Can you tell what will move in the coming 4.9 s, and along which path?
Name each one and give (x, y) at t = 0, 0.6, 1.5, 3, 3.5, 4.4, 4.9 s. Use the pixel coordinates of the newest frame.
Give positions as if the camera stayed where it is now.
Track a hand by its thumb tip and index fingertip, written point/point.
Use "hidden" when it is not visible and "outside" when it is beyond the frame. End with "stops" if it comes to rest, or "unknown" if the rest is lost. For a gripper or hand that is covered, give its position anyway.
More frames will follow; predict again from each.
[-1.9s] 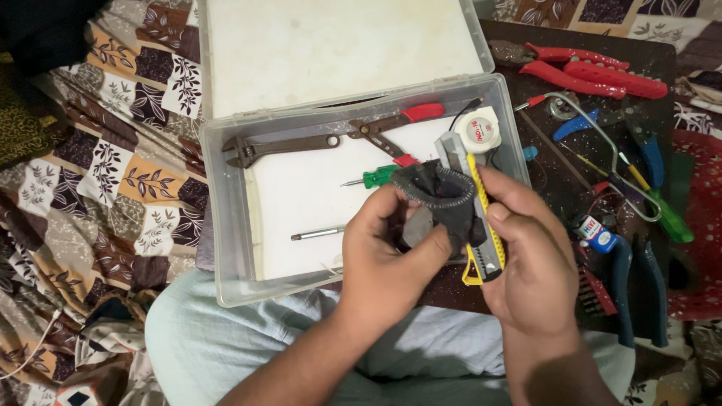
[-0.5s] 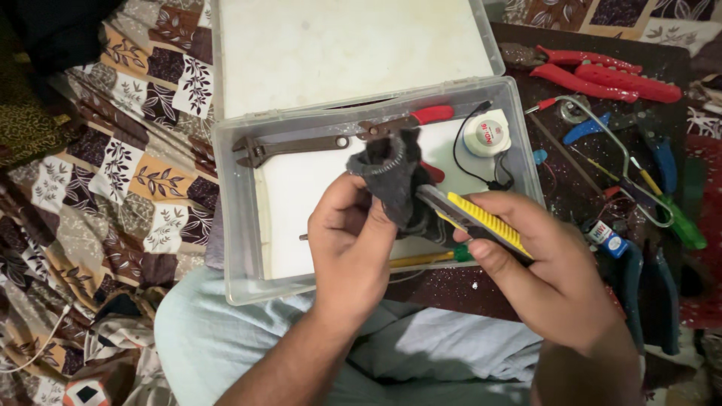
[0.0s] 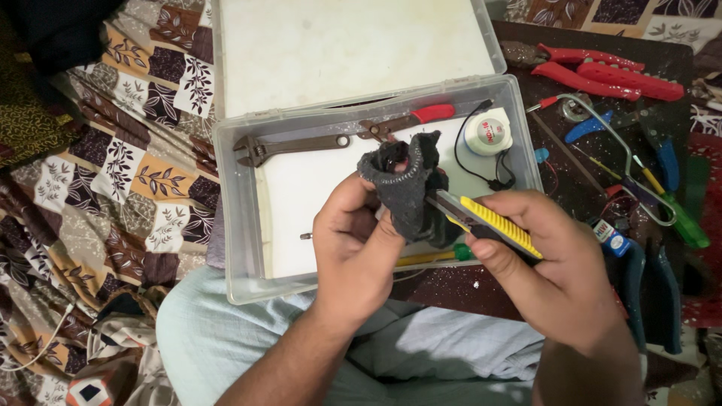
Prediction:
dark grey cloth: (406, 189) (406, 191) (413, 194) stops
yellow utility knife: (483, 223) (486, 230) (480, 230) (482, 239) stops
left hand: (408, 209)/(408, 173) (420, 209)/(407, 179) (421, 206)/(404, 181) (429, 223)/(407, 192) (426, 219)/(410, 191) (424, 222)/(407, 196) (429, 224)/(405, 197)
right hand: (480, 246)/(478, 210) (474, 250)/(474, 223) (466, 248)/(468, 231) (462, 251)/(478, 228) (467, 248)/(478, 228) (461, 249)/(479, 229) (476, 253)/(483, 227)

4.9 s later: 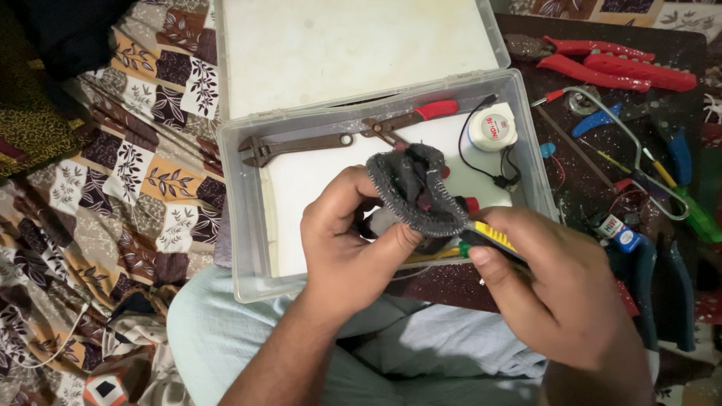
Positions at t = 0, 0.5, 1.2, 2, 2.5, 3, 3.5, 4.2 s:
dark grey cloth: (415, 195) (418, 200) (422, 202) (420, 199) (417, 201) (413, 201) (416, 202) (429, 205)
left hand: (427, 221)/(403, 195) (430, 226)/(407, 200) (438, 226)/(411, 191) (420, 217)/(413, 194) (413, 213)/(408, 196) (401, 209)/(408, 187) (418, 216)/(410, 192) (435, 226)/(415, 208)
right hand: (477, 250)/(485, 223) (474, 251)/(490, 227) (471, 253)/(478, 225) (480, 252)/(487, 221) (474, 250)/(482, 218) (475, 250)/(485, 216) (472, 251)/(479, 217) (461, 247)/(475, 218)

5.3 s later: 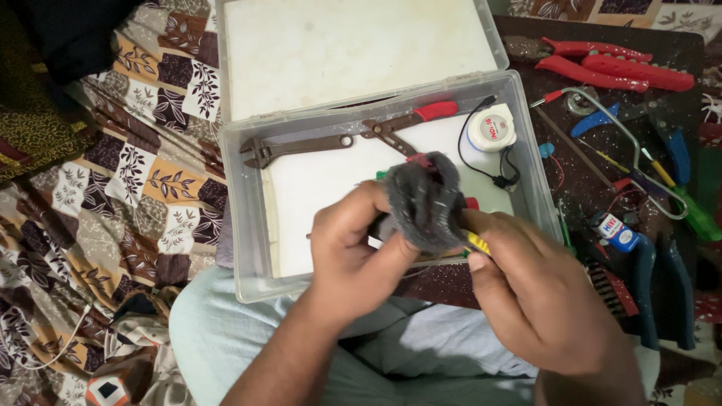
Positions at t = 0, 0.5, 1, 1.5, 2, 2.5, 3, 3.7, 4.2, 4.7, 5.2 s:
dark grey cloth: (424, 203) (428, 204) (400, 189) (404, 192) (414, 188) (432, 192) (423, 188) (407, 188) (402, 186) (388, 178) (396, 178)
yellow utility knife: (476, 241) (476, 243) (470, 238) (469, 235) (470, 232) (495, 239) (483, 235) (475, 227) (470, 220) stops
left hand: (426, 225)/(413, 209) (429, 223)/(417, 212) (409, 199)/(391, 197) (412, 198)/(404, 179) (413, 194)/(413, 183) (425, 218)/(418, 199) (412, 203)/(412, 196) (411, 200)/(410, 177) (411, 191)/(402, 174) (401, 191)/(390, 171) (398, 193)/(399, 174)
right hand: (478, 255)/(467, 217) (478, 259)/(460, 215) (462, 266)/(460, 211) (467, 259)/(462, 209) (469, 238)/(459, 195) (480, 246)/(477, 211) (472, 242)/(466, 205) (479, 261)/(454, 213) (495, 242)/(465, 204) (460, 241)/(462, 185) (466, 240)/(460, 184)

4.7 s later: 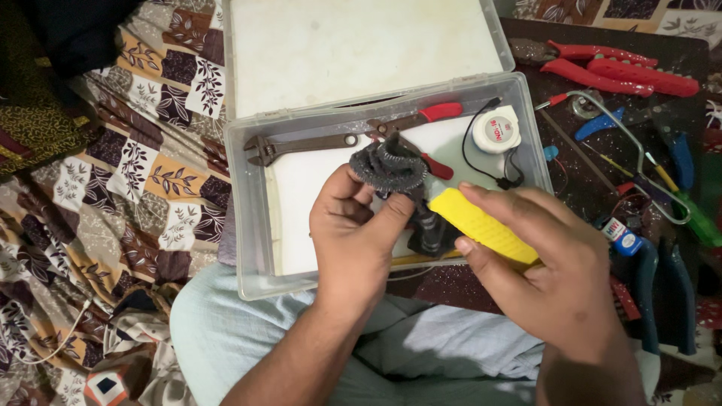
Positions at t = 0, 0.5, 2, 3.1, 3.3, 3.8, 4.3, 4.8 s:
dark grey cloth: (395, 178) (403, 178) (452, 197) (453, 205) (442, 199) (451, 211) (433, 198) (435, 200)
yellow utility knife: (478, 223) (475, 222) (486, 175) (487, 166) (466, 168) (536, 153) (522, 160) (511, 166)
left hand: (408, 191)/(397, 171) (405, 193)/(406, 174) (460, 234)/(458, 188) (469, 247)/(468, 213) (451, 247)/(445, 196) (454, 249)/(456, 202) (432, 234)/(436, 191) (432, 236)/(443, 198)
right hand: (466, 242)/(470, 186) (472, 241)/(468, 185) (494, 213)/(501, 145) (486, 210)/(498, 152) (476, 217)/(483, 159) (556, 183)/(535, 145) (555, 185)/(518, 147) (546, 187)/(509, 157)

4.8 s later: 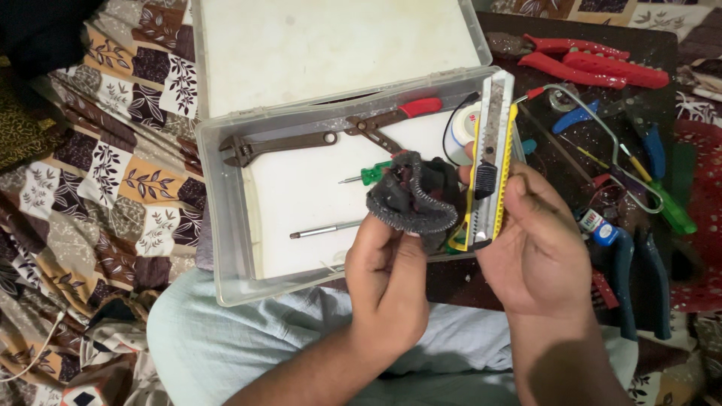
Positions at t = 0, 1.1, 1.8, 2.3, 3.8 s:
dark grey cloth: (415, 197) (474, 224) (443, 205) (430, 203) (397, 184)
yellow utility knife: (489, 162) (555, 137) (564, 137) (546, 152) (518, 159)
left hand: (412, 234)/(423, 195) (456, 256)/(464, 235) (448, 243)/(448, 200) (444, 230)/(431, 187) (401, 213)/(402, 173)
right hand: (523, 182)/(486, 153) (564, 168)/(545, 132) (571, 178)/(545, 137) (544, 192)/(520, 151) (526, 195)/(500, 145)

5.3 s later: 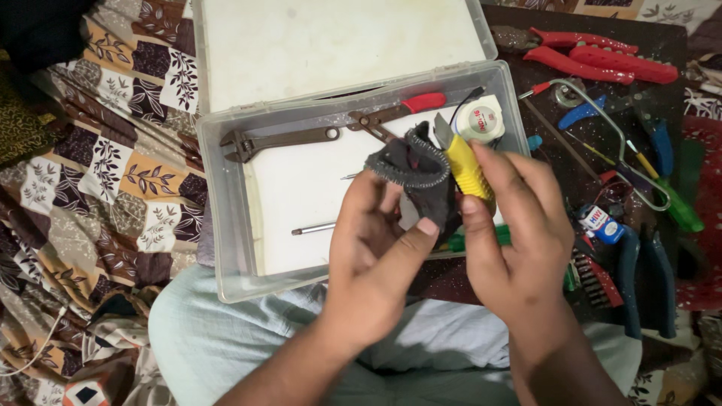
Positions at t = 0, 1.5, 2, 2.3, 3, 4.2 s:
dark grey cloth: (415, 173) (384, 164) (382, 170) (373, 169) (376, 170) (226, 169)
yellow utility knife: (466, 169) (453, 201) (438, 231) (441, 226) (452, 223) (491, 161)
left hand: (430, 227)/(415, 170) (402, 200)/(387, 152) (401, 199)/(393, 170) (367, 178)/(386, 172) (374, 175)/(381, 160) (210, 164)/(218, 159)
right hand: (470, 194)/(478, 147) (486, 215)/(446, 189) (463, 233)/(433, 208) (475, 225)/(442, 206) (492, 212)/(449, 199) (489, 188)/(500, 143)

